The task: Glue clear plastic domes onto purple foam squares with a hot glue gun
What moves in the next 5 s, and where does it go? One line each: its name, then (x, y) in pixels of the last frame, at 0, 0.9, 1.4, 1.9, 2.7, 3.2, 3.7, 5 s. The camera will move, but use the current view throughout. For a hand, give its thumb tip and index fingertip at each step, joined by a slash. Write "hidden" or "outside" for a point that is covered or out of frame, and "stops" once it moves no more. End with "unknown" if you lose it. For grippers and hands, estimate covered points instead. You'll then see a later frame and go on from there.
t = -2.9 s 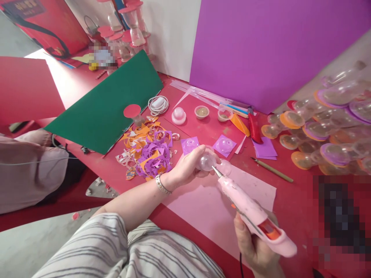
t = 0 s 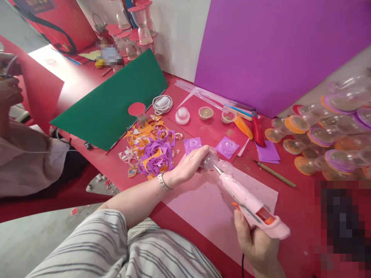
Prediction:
pink hot glue gun: (252, 206) (253, 204) (254, 203) (254, 202) (254, 201) (251, 195) (251, 190) (254, 188)
right hand: (236, 211)/(237, 212) (237, 209)/(238, 215) (236, 211)/(234, 211) (237, 210)/(233, 213) (238, 210)/(235, 213) (239, 207)/(239, 220) (272, 201)/(238, 200) (276, 200)/(242, 197)

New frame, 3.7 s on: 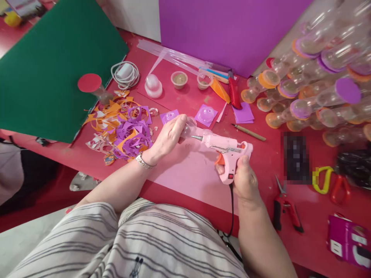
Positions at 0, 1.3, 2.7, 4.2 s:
pink hot glue gun: (227, 151) (229, 148) (271, 134) (271, 131)
clear plastic dome: (188, 127) (188, 129) (190, 129) (190, 120)
left hand: (187, 112)/(193, 131) (187, 112)/(195, 130) (190, 118)/(197, 132) (203, 130)/(204, 142)
right hand: (244, 155)/(217, 163) (247, 153)/(220, 159) (252, 157)/(255, 136) (254, 146)/(254, 145)

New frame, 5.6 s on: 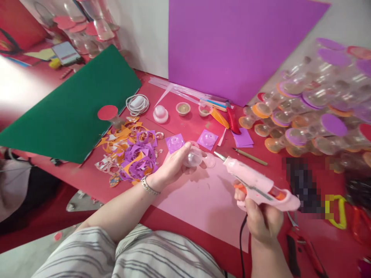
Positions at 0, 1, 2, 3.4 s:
pink hot glue gun: (258, 188) (239, 188) (236, 183) (254, 185)
left hand: (194, 140)/(203, 158) (189, 143)/(198, 163) (191, 145)/(197, 153) unknown
right hand: (242, 197)/(238, 194) (228, 199)/(227, 195) (227, 195)/(225, 195) (253, 191)/(255, 193)

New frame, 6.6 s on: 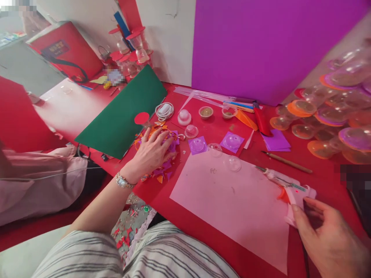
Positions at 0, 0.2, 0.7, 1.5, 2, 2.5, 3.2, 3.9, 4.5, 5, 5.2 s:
left hand: (171, 152)/(174, 140) (175, 149)/(179, 140) (206, 190)/(216, 182) (237, 199)/(242, 195) (234, 195)/(237, 193) (234, 194)/(239, 193) (236, 194)/(240, 193) (231, 195)/(236, 197) (230, 198)/(231, 201) (228, 204)/(225, 205) (227, 204)/(224, 204)

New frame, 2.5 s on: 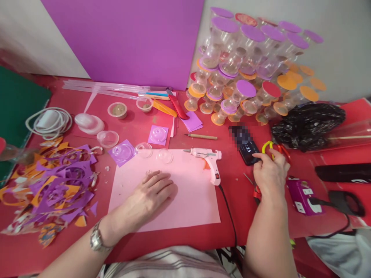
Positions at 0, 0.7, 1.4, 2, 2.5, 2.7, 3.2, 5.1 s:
clear plastic dome: (164, 157) (164, 157) (164, 157) (164, 157) (164, 157) (164, 157) (165, 159) (164, 121)
left hand: (171, 194)/(176, 189) (171, 194)/(176, 190) (170, 196)/(175, 195) (169, 200)/(172, 201) (170, 206)/(168, 208) (169, 206)/(167, 207) (166, 203)/(166, 206) (170, 200)/(173, 197)
right hand: (259, 162)/(251, 156) (258, 162)/(250, 157) (258, 158)/(255, 155) (258, 163)/(256, 159) (245, 159)/(244, 154) (206, 158)/(205, 150) (163, 160)/(165, 156) unknown

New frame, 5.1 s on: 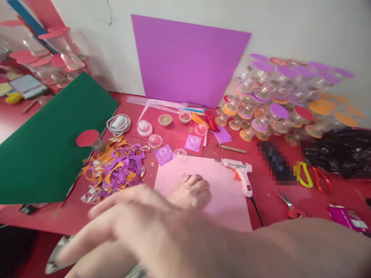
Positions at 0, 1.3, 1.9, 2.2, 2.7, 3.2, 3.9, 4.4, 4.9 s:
pink hot glue gun: (240, 171) (240, 171) (240, 168) (248, 167) (247, 168) (247, 166) (247, 179) (248, 182) (248, 182)
left hand: (206, 197)/(208, 196) (205, 200)/(208, 196) (207, 213)/(210, 205) (207, 215)/(210, 207) (210, 213)/(211, 209) (211, 212)/(212, 211) (214, 213)/(215, 210) (175, 165)/(182, 159) (152, 154)/(155, 144)

